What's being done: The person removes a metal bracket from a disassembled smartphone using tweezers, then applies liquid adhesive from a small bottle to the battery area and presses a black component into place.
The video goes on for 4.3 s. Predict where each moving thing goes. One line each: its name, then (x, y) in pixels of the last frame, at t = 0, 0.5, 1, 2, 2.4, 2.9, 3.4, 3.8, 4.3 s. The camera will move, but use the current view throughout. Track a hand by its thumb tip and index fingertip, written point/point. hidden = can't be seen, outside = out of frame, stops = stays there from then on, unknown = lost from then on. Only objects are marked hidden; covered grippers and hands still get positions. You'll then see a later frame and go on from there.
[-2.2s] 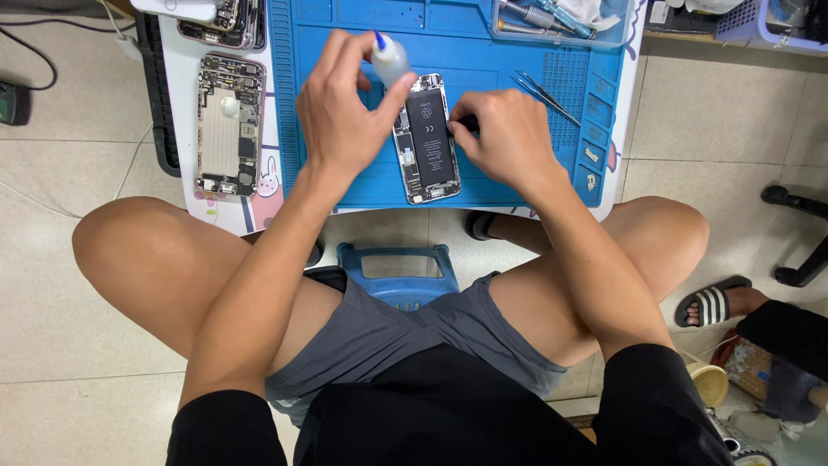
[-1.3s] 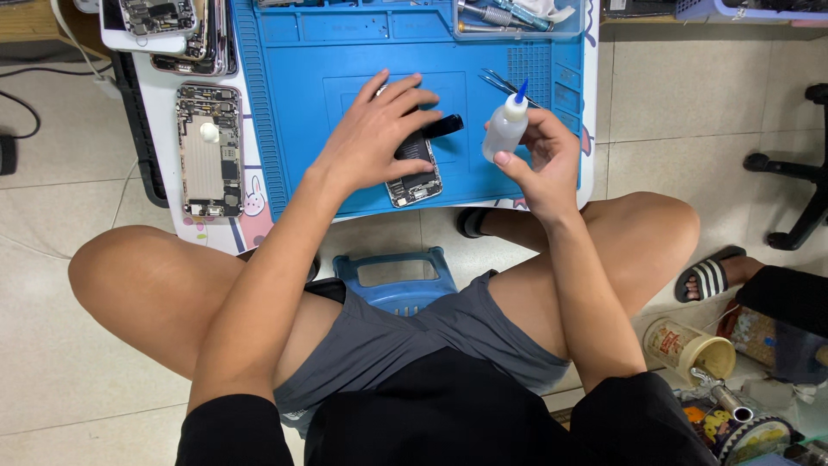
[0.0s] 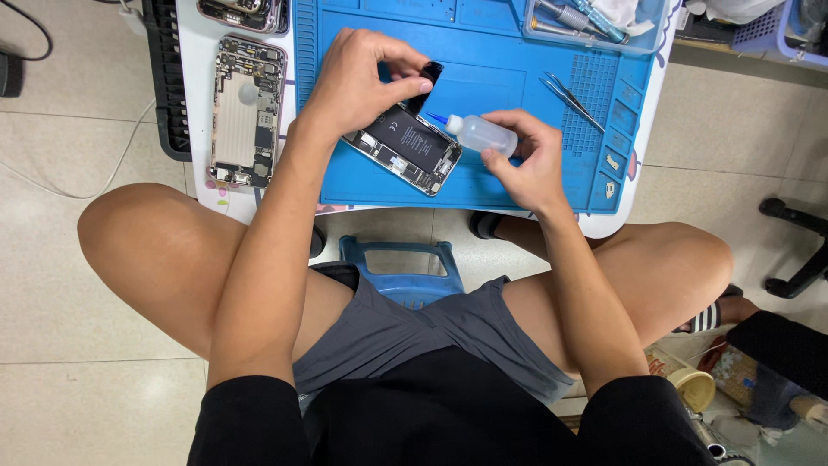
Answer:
small plastic bottle with blue nozzle: (483, 135) (476, 136) (470, 141) (463, 144) (465, 145) (481, 138) (494, 121) (509, 74) (498, 46)
left hand: (432, 82)/(432, 68) (436, 84)/(429, 71) (436, 85)/(430, 72) (436, 84)/(429, 74) (435, 83)/(428, 73) (435, 84)/(427, 73) (436, 85)/(426, 73) (431, 88)/(428, 78) (414, 120)/(409, 47)
right hand: (484, 147)/(483, 122) (472, 148)/(474, 126) (469, 155)/(473, 128) (463, 157)/(467, 132) (465, 158)/(469, 133) (477, 146)/(479, 130) (502, 134)/(496, 112) (496, 96)/(518, 54) (482, 63)/(517, 33)

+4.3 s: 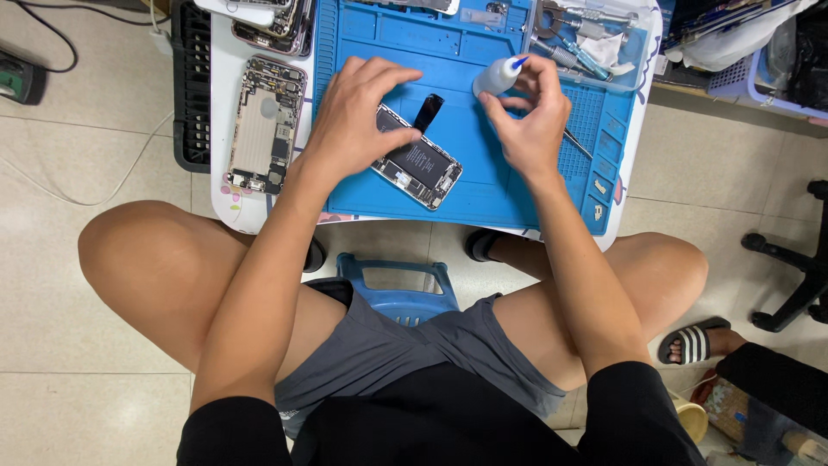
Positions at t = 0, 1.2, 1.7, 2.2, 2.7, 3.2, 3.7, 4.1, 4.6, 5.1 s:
opened smartphone with black battery: (411, 157) (435, 159) stops
flat black pry tool: (428, 113) (443, 108) (456, 112) (470, 125) (468, 125) (467, 126) (466, 125) (469, 131) stops
left hand: (420, 138)/(418, 73) (413, 196)/(434, 122) (414, 196)/(434, 120) (415, 192)/(436, 127) (414, 196)/(436, 126) (413, 197)/(436, 126) (413, 196)/(434, 125) stops
right hand: (483, 91)/(515, 66) (455, 130)/(459, 124) (455, 126)/(460, 129) (462, 136)/(464, 129) (460, 135)/(462, 129) (461, 136)/(456, 129) (462, 135)/(455, 126) (464, 139)/(458, 132) (459, 134)/(450, 133) (461, 139)/(452, 136)

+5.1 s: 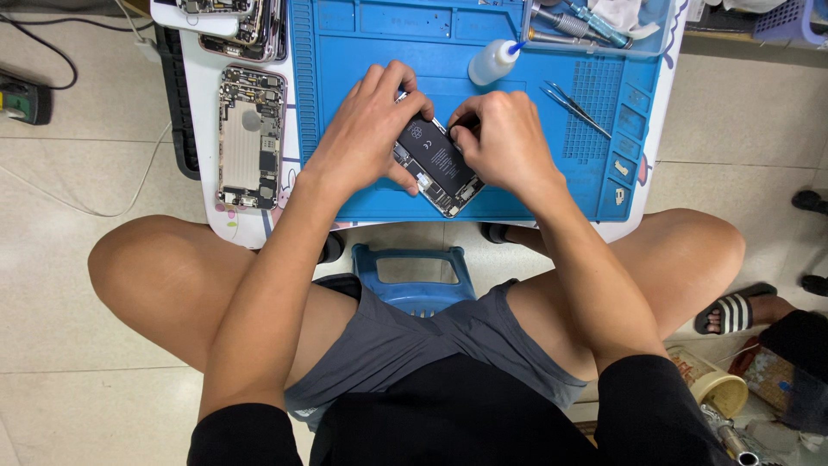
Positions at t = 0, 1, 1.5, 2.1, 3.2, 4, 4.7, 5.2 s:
left hand: (412, 198)/(423, 116) (417, 199)/(427, 103) (416, 200)/(429, 106) (416, 196)/(426, 104) (414, 196)/(426, 94) (414, 193)/(429, 99) (416, 190)/(420, 105) (415, 194)/(420, 103)
right hand: (460, 131)/(451, 127) (458, 128)/(449, 126) (453, 125)/(443, 125) (459, 130)/(450, 131) (453, 125)/(446, 125) (459, 136)/(450, 138) (450, 123)/(445, 129) (469, 142)/(464, 143)

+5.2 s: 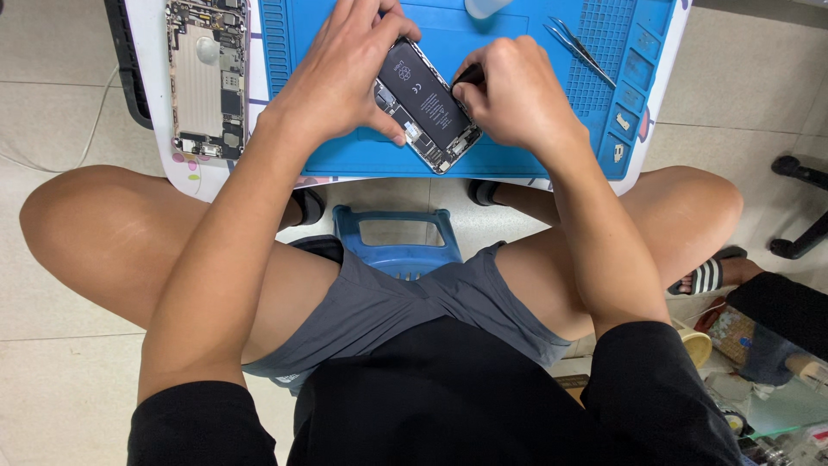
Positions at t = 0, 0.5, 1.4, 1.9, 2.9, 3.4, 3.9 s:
opened smartphone with black battery: (423, 101) (422, 101) (428, 90) (404, 94) stops
flat black pry tool: (470, 75) (480, 78) (493, 95) (463, 117) (460, 111) stops
left hand: (402, 147)/(410, 37) (404, 145)/(410, 37) (410, 120)/(413, 15) (405, 147)/(419, 23) (407, 154)/(418, 23) (410, 154)/(421, 32) (407, 152)/(424, 37)
right hand: (463, 87)/(457, 89) (469, 86)/(470, 88) (472, 100)/(482, 114) (442, 118)/(453, 135) (440, 103)/(449, 123) (438, 95)/(448, 116) (442, 102)/(458, 125)

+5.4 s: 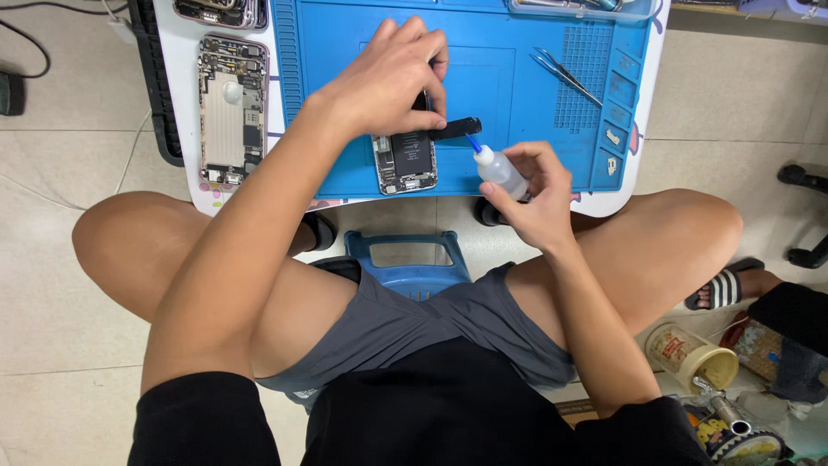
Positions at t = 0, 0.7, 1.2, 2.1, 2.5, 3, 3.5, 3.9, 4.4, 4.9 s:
small plastic bottle with blue nozzle: (499, 172) (484, 165) (473, 167) (463, 172) (462, 171) (463, 170) (464, 170) (464, 170) (464, 169) (474, 165)
right hand: (482, 182)/(505, 155) (464, 170)/(477, 145) (454, 171)/(472, 146) (442, 173)/(461, 150) (441, 171)/(461, 150) (442, 171)/(462, 150) (444, 171)/(462, 149) (443, 171)/(462, 149) (443, 171)/(463, 149) (453, 168)/(472, 146)

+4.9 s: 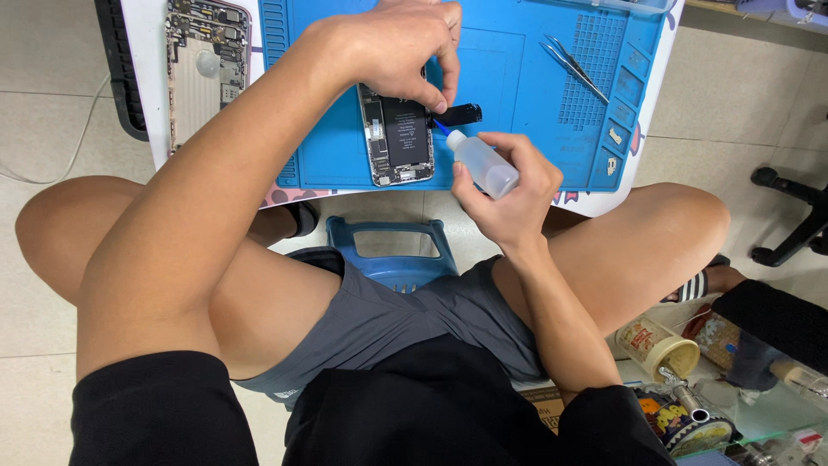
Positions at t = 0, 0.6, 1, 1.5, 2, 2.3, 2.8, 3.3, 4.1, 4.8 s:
small plastic bottle with blue nozzle: (483, 163) (480, 174) (477, 174) (474, 175) (474, 175) (502, 164) (564, 41) (522, 4) outside outside
opened smartphone with black battery: (396, 120) (397, 120) (396, 120) (396, 121) (396, 120) (397, 118) (401, 118) (406, 112) (422, 109) (424, 106)
flat black pry tool: (458, 115) (457, 116) (456, 116) (456, 115) (457, 116) (458, 116) (472, 130) (472, 130) (472, 130) (479, 120)
left hand: (443, 111)/(446, 101) (444, 112)/(448, 103) (446, 112)/(450, 101) (445, 109)/(447, 100) (445, 112)/(448, 103) (446, 111)/(449, 102) (411, 155)/(428, 62) (405, 197)/(420, 76) (412, 190)/(445, 73) (412, 188)/(443, 71)
right hand: (458, 163)/(480, 141) (460, 174)/(477, 153) (455, 176)/(473, 151) (451, 173)/(471, 153) (451, 174)/(472, 152) (481, 166)/(486, 149) (549, 64)/(583, 16) (514, 25)/outside outside (467, 116)/(469, 116)

